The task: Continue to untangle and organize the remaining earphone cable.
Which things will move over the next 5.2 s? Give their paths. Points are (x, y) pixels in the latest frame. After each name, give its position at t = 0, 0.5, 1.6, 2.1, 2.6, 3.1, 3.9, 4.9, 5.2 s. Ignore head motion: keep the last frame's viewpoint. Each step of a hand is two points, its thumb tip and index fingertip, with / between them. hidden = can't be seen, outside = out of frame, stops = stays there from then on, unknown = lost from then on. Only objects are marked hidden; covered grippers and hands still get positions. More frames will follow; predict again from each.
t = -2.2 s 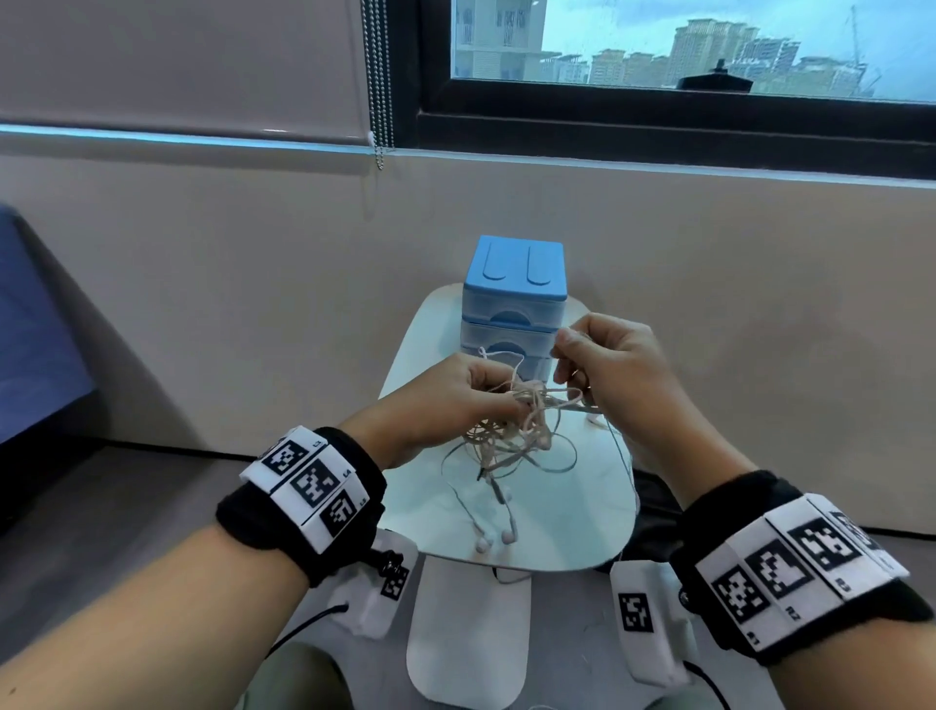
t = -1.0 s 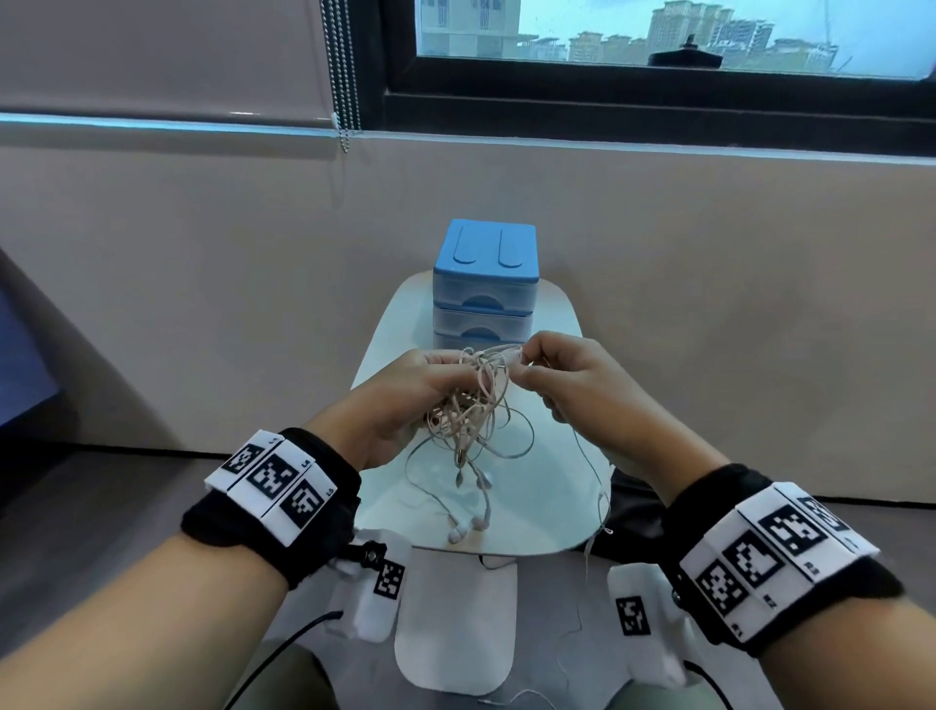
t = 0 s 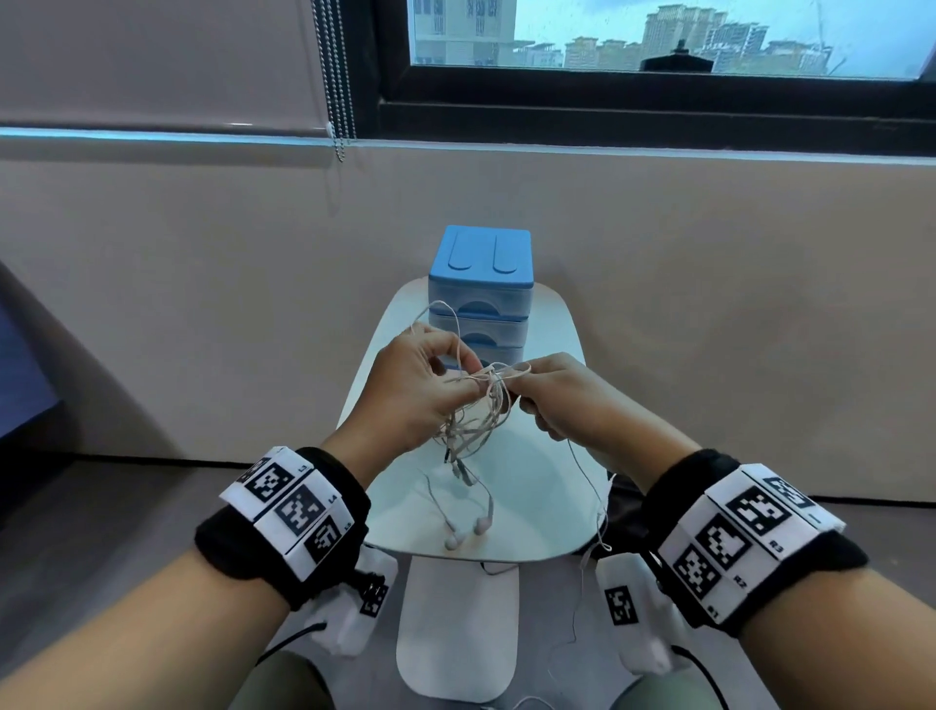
tangled bunch of white earphones: (474, 416) (485, 417) (479, 414) (463, 424) (459, 431) (480, 425) (479, 406) (456, 410) (460, 404)
left hand: (491, 382)/(478, 377) (504, 384)/(487, 384) (513, 378)/(486, 375) (509, 383)/(485, 381) (486, 403)/(477, 382) (500, 400)/(485, 370) (498, 379)/(488, 333) (479, 408)/(495, 354) (475, 405)/(493, 338)
right hand: (506, 381)/(504, 409) (511, 396)/(508, 400) (499, 371)/(513, 388) (499, 382)/(495, 407) (494, 381)/(490, 404) (501, 376)/(513, 395) (500, 360)/(501, 377) (488, 381)/(480, 392) (501, 379)/(489, 381)

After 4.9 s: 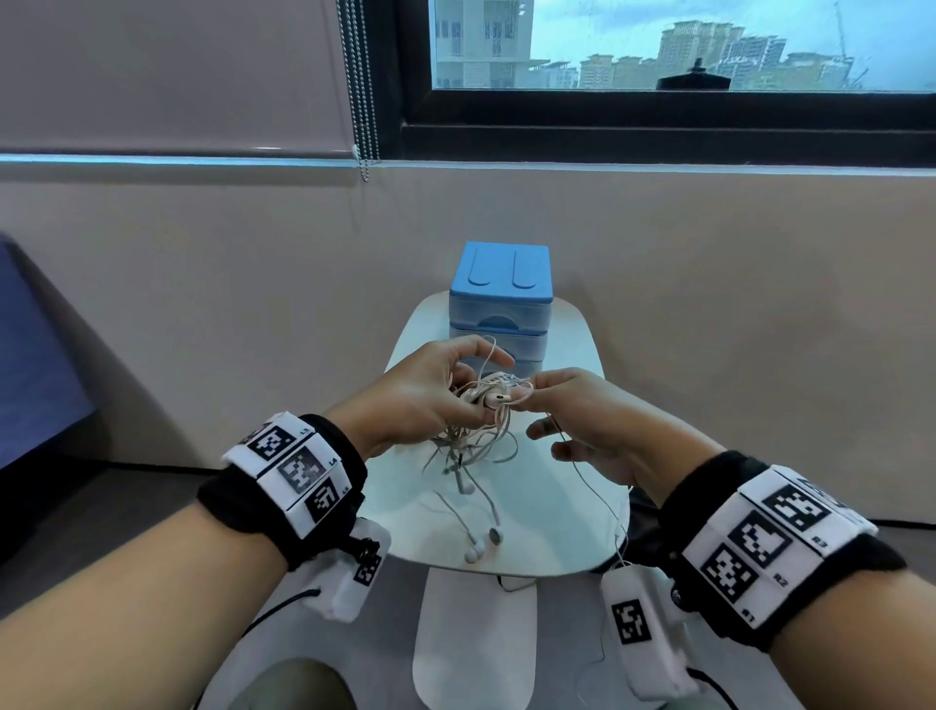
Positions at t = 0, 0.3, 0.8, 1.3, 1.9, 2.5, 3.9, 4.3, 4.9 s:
tangled bunch of white earphones: (477, 423) (481, 417) (482, 421) (481, 423) (488, 414) (490, 415) (493, 435) (464, 487) (451, 531)
white wired earphones: hidden hidden hidden hidden (566, 419) (568, 374) (595, 394) (652, 343) (558, 309)
left hand: (500, 421)/(516, 368) (496, 418)/(514, 353) (500, 385)/(509, 360) (494, 397)/(507, 377) (503, 395)/(501, 382) (501, 392)/(506, 382) (480, 391)/(533, 367) (478, 445)/(506, 367) (519, 286)/(516, 331)
right hand: (509, 395)/(501, 405) (521, 393)/(510, 395) (520, 386)/(521, 401) (516, 383)/(518, 399) (532, 405)/(533, 413) (526, 371)/(531, 375) (565, 321)/(547, 322) (611, 265)/(593, 281) (569, 315)/(584, 362)

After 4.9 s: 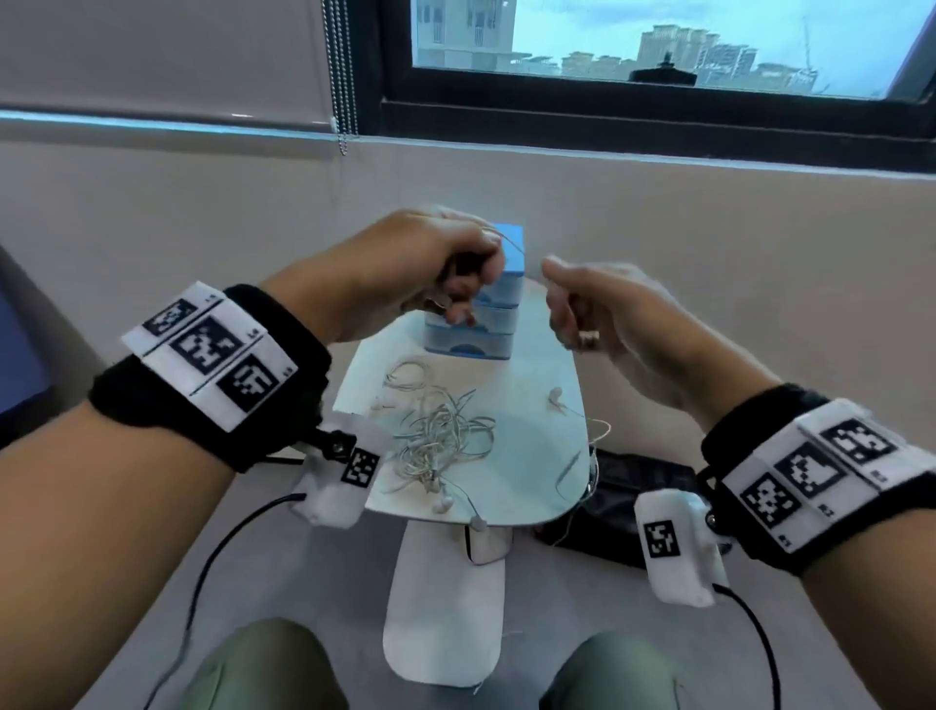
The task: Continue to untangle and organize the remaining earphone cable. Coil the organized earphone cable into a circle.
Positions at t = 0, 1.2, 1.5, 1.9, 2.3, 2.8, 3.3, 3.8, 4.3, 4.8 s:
white wired earphones: (526, 266) (480, 357) (469, 345) (489, 390) (495, 310) (537, 298) (499, 352) (467, 301) (481, 324) (413, 357)
left hand: (492, 244)/(488, 284) (518, 339)/(508, 379) (483, 325)/(497, 359) (479, 408)/(467, 412) (510, 453)/(476, 416) (486, 338)/(492, 376) (490, 314)/(497, 351) (397, 287)/(403, 323) (449, 330)/(441, 383) (409, 254)/(441, 259)
right hand: (537, 272)/(549, 318) (534, 307)/(509, 317) (485, 415)/(493, 419) (552, 355)/(574, 378) (556, 208)/(568, 251) (605, 219)/(611, 240) (472, 372)/(466, 385) (554, 338)/(562, 353) (581, 274)/(574, 312) (456, 451)/(479, 481)

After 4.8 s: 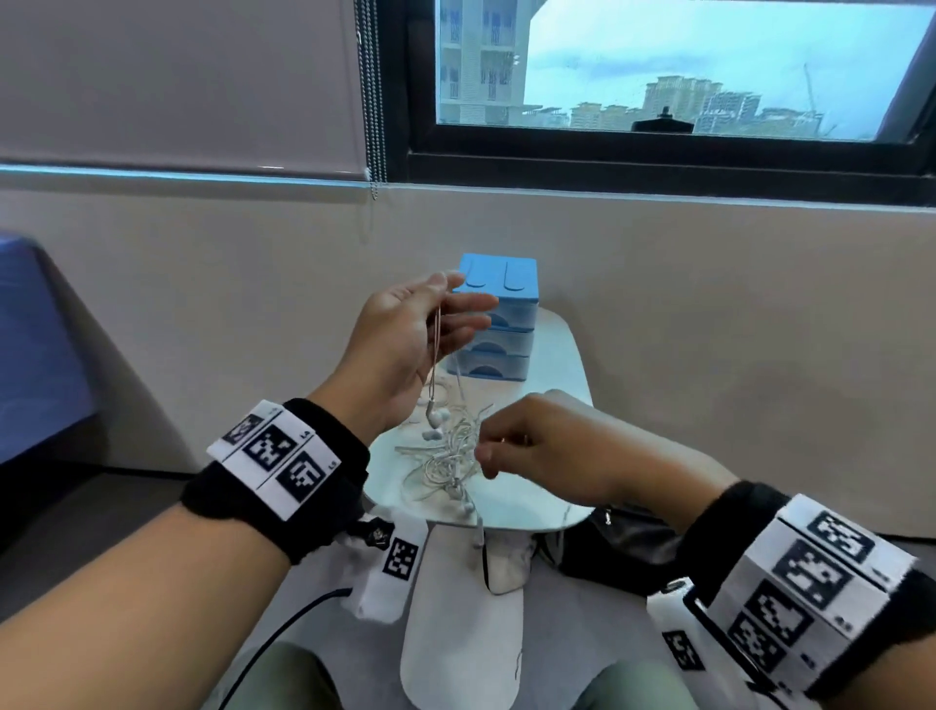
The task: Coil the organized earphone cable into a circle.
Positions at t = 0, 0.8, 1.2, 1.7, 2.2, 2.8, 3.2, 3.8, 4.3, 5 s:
white wired earphones: (442, 366) (476, 331) (504, 311) (513, 311) (493, 328) (505, 293) (505, 313) (484, 328) (461, 375) (497, 379)
left hand: (439, 278)/(466, 284) (472, 274)/(493, 271) (509, 276)/(549, 299) (507, 289)/(535, 322) (496, 272)/(522, 285) (499, 250)/(523, 239) (492, 288)/(530, 322) (492, 282)/(516, 305) (527, 253)/(508, 391) (496, 347)/(503, 341)
right hand: (480, 449)/(500, 476) (495, 406)/(520, 432) (555, 275)/(564, 305) (550, 278)/(556, 304) (514, 364)/(526, 395) (519, 370)/(536, 402) (566, 267)/(573, 307) (496, 364)/(503, 398) (487, 350)/(480, 364) (516, 347)/(518, 374)

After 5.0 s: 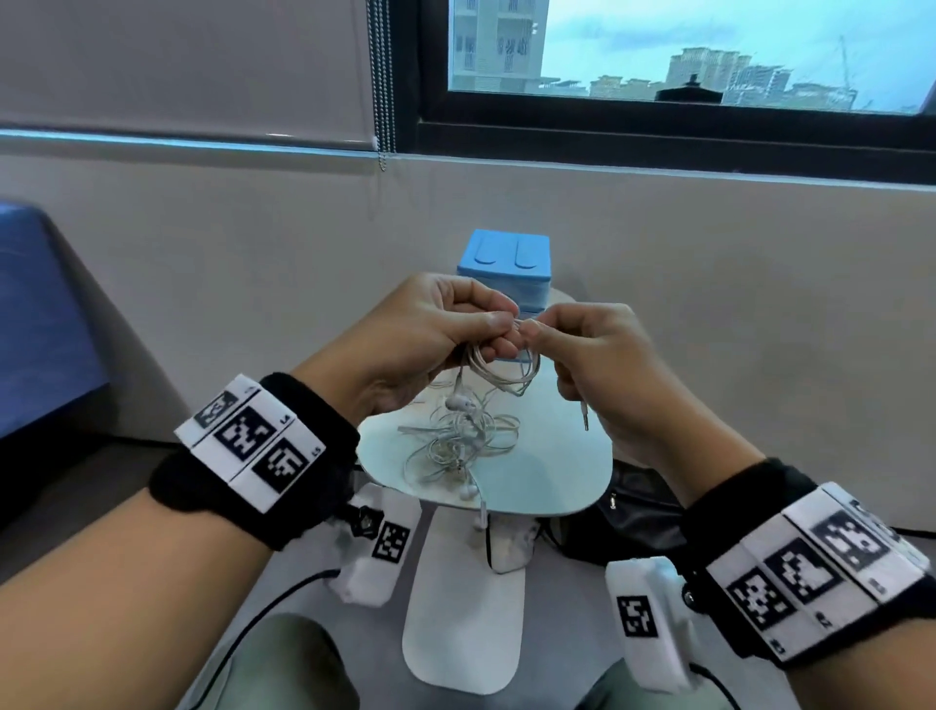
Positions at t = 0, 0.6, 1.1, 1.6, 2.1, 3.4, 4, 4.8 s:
white wired earphones: (503, 359) (506, 372) (482, 348) (496, 339) (488, 329) (496, 316) (495, 303) (518, 334)
left hand: (504, 325)/(511, 319) (504, 342)/(508, 336) (489, 320)/(492, 317) (492, 310)/(513, 310) (506, 295)/(500, 316) (497, 279)/(503, 286) (513, 265)/(529, 268) (528, 281)/(537, 304)
right hand: (525, 326)/(526, 354) (510, 360)/(500, 354) (492, 342)/(497, 309) (507, 324)/(515, 282) (513, 335)/(498, 305) (508, 297)/(515, 259) (517, 295)/(519, 247) (518, 327)/(509, 318)

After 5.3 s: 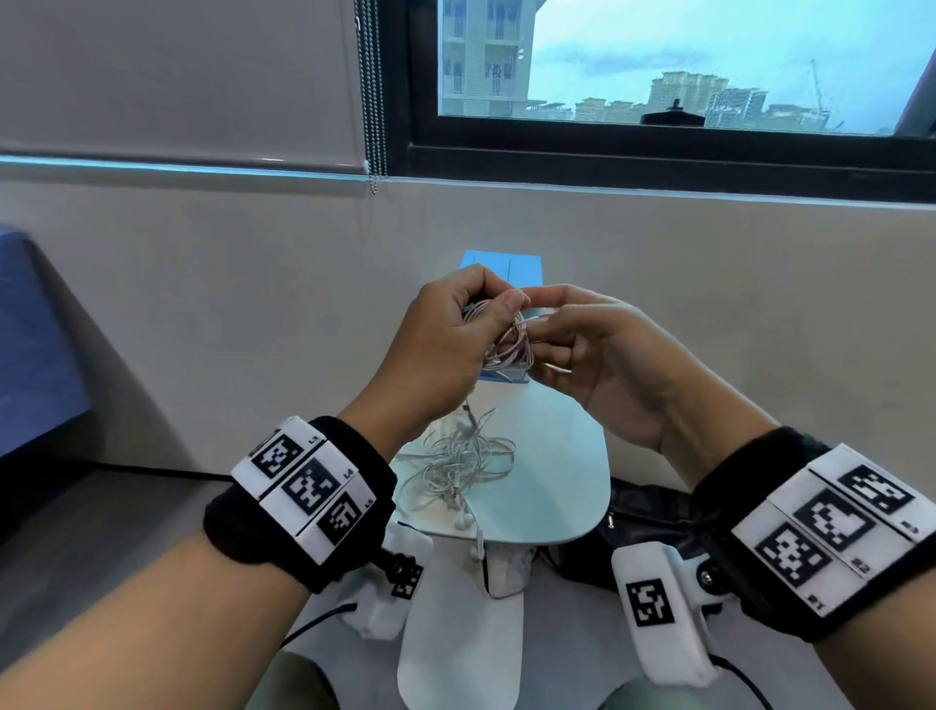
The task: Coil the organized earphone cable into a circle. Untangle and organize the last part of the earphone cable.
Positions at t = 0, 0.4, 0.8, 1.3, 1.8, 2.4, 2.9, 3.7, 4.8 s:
white wired earphones: (502, 340) (500, 348) (476, 376) (502, 345) (509, 368) (507, 373) (520, 357) (549, 367) (509, 406)
left hand: (515, 295)/(516, 318) (508, 302)/(517, 322) (490, 340)/(494, 358) (505, 305)/(510, 326) (515, 329)/(518, 348) (514, 335)/(516, 349) (521, 320)/(521, 334) (538, 344)/(551, 331) (504, 392)/(509, 394)
right hand: (526, 334)/(510, 303) (515, 355)/(502, 306) (538, 346)/(512, 322) (506, 341)/(507, 342) (534, 363)/(535, 318) (529, 379)/(515, 344) (515, 361)/(527, 315) (577, 379)/(565, 380) (526, 409)/(530, 399)

